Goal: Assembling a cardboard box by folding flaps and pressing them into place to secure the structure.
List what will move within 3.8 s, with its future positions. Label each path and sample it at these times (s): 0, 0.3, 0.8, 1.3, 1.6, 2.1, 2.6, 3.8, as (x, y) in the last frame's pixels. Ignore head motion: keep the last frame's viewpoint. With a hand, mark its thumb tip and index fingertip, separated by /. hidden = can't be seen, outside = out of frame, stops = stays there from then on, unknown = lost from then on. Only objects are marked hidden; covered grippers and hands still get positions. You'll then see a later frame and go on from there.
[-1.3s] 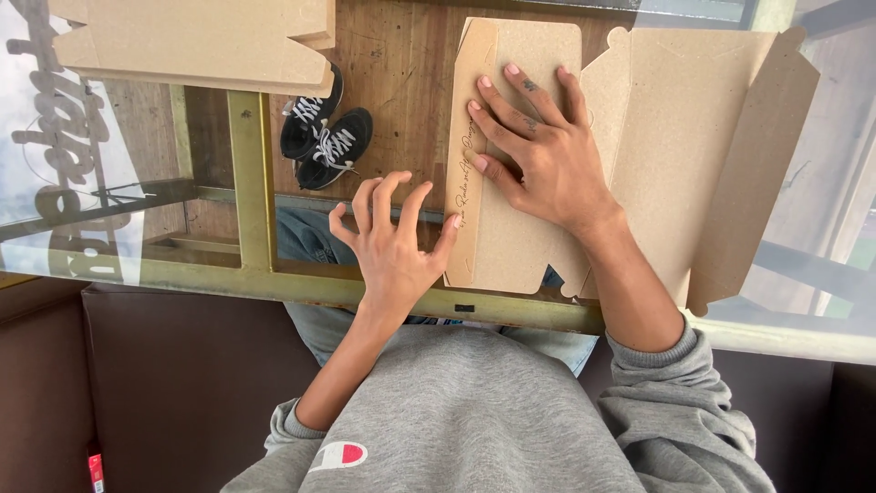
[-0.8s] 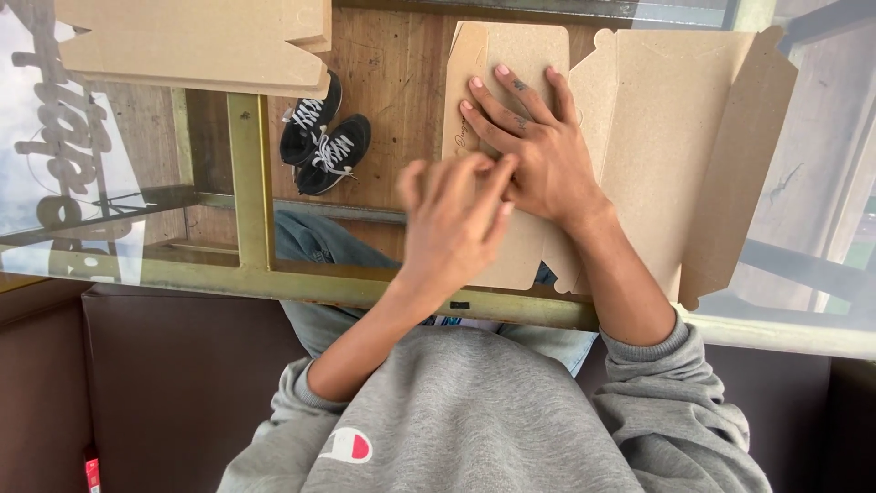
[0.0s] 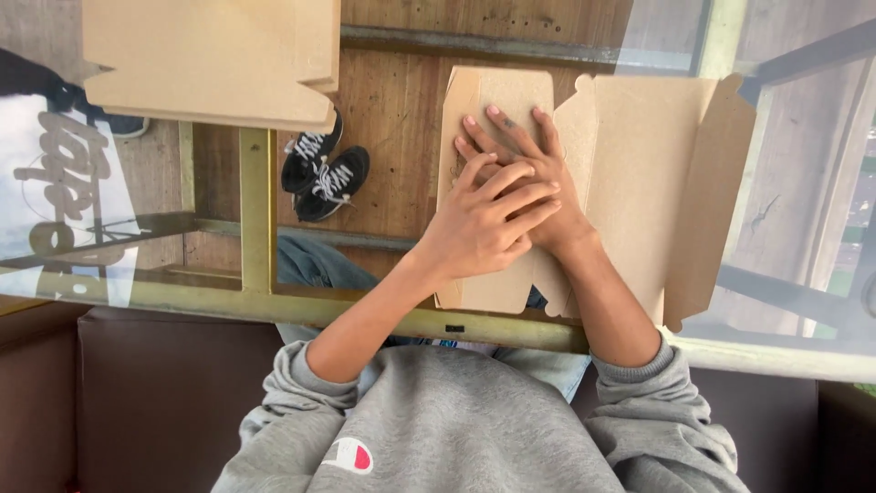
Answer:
left hand: (522, 218)/(556, 205) (511, 210)/(546, 192) (520, 209)/(545, 191) (460, 137)/(486, 101) (443, 134)/(474, 104) (449, 149)/(477, 96) (449, 184)/(488, 116) (451, 158)/(471, 89)
right hand: (473, 177)/(449, 140) (478, 194)/(462, 145) (478, 198)/(448, 144) (460, 181)/(460, 144) (459, 178)/(453, 136) (460, 175)/(458, 133) (485, 158)/(489, 109) (469, 177)/(465, 129)

